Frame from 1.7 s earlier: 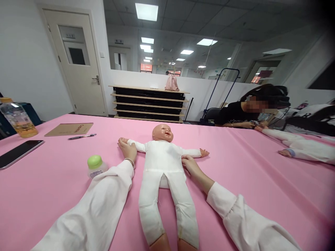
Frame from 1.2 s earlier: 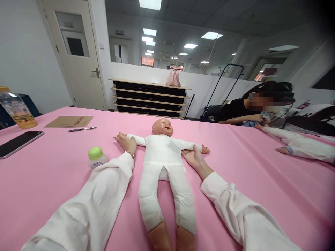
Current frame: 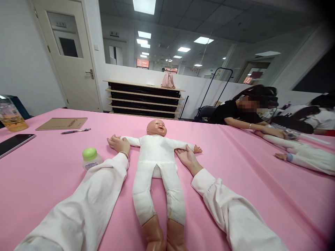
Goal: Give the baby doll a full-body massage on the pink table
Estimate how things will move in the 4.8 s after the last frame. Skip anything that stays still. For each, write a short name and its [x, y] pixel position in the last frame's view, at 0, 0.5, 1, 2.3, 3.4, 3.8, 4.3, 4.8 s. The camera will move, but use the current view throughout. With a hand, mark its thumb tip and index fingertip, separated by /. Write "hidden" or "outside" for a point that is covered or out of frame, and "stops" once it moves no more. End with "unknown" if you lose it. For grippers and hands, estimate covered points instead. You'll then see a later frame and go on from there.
left hand: [122, 139]/[114, 136] [123, 141]/[119, 137] [125, 143]/[119, 137] [125, 144]/[120, 137] [130, 142]/[133, 141] [132, 142]/[135, 147] [131, 142]/[135, 148] [127, 142]/[128, 142]

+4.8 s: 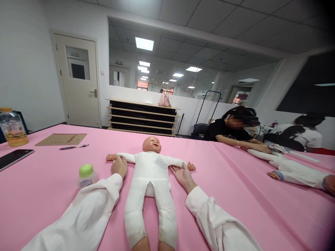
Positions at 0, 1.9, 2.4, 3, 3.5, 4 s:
baby doll with white cloth body: [151, 180] [149, 179] [149, 177] [153, 174] [151, 174] [148, 173]
left hand: [123, 158]/[123, 158] [114, 152]/[102, 151] [119, 152]/[110, 148] [153, 155]/[157, 152] unknown

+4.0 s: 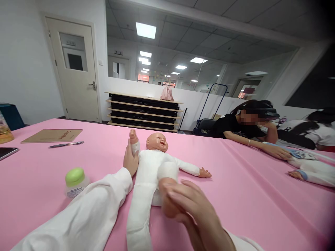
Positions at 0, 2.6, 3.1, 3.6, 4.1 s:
left hand: [136, 151]/[129, 139] [134, 151]/[124, 141] [148, 159]/[154, 151] unknown
right hand: [179, 212]/[168, 199] [204, 227]/[196, 216] [159, 201]/[146, 201] unknown

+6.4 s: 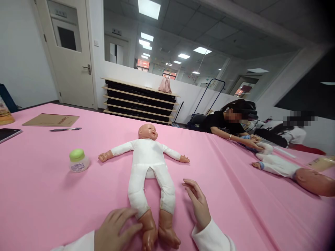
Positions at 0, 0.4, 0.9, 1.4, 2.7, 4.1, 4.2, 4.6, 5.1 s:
left hand: [134, 238]/[142, 223] [150, 249]/[157, 229] [129, 238]/[141, 224] [135, 238]/[137, 220] [153, 173]/[160, 177] [157, 182]/[165, 185] [152, 194]/[160, 195] [145, 218]/[150, 215] [169, 186]/[172, 187]
right hand: [186, 186]/[184, 180] [178, 171]/[175, 168] [183, 153]/[177, 151] [182, 154]/[177, 152] [156, 147]/[154, 141] [165, 146]/[166, 141] [174, 145]/[175, 141] [178, 143]/[179, 141] [161, 146]/[160, 141]

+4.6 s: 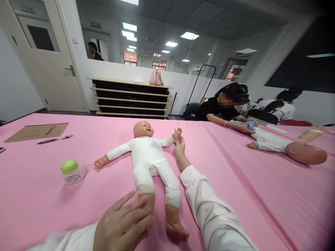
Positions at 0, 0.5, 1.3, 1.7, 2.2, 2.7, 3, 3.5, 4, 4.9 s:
baby doll with white cloth body: [149, 162] [150, 161] [150, 162] [150, 163] [146, 161] stops
left hand: [148, 223]/[153, 218] [171, 183]/[174, 184] [168, 180]/[173, 179] [171, 212]/[171, 211] [143, 223]/[150, 220] [159, 196]/[166, 195] [155, 235]/[154, 232] [157, 175]/[163, 175] [144, 212]/[153, 210] [148, 187]/[156, 186]
right hand: [176, 137]/[177, 134] [159, 142]/[158, 138] [159, 140]/[157, 135] [173, 137]/[173, 134] [170, 144]/[175, 141] [154, 142]/[151, 138] [177, 137]/[176, 136] [154, 142]/[152, 138] [176, 136]/[176, 135] [173, 137]/[173, 134]

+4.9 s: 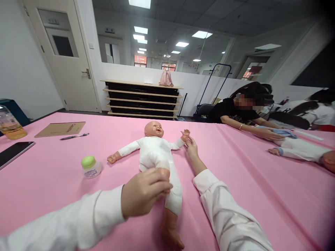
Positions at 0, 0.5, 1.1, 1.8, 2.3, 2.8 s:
left hand: [165, 189]/[173, 190] [150, 243]/[155, 238] [133, 212]/[143, 210] [193, 138]/[192, 132] [191, 141]/[190, 139] [191, 145]/[193, 143]
right hand: [186, 139]/[186, 136] [191, 142]/[194, 143] [194, 146]/[202, 145] [190, 144]/[192, 141] stops

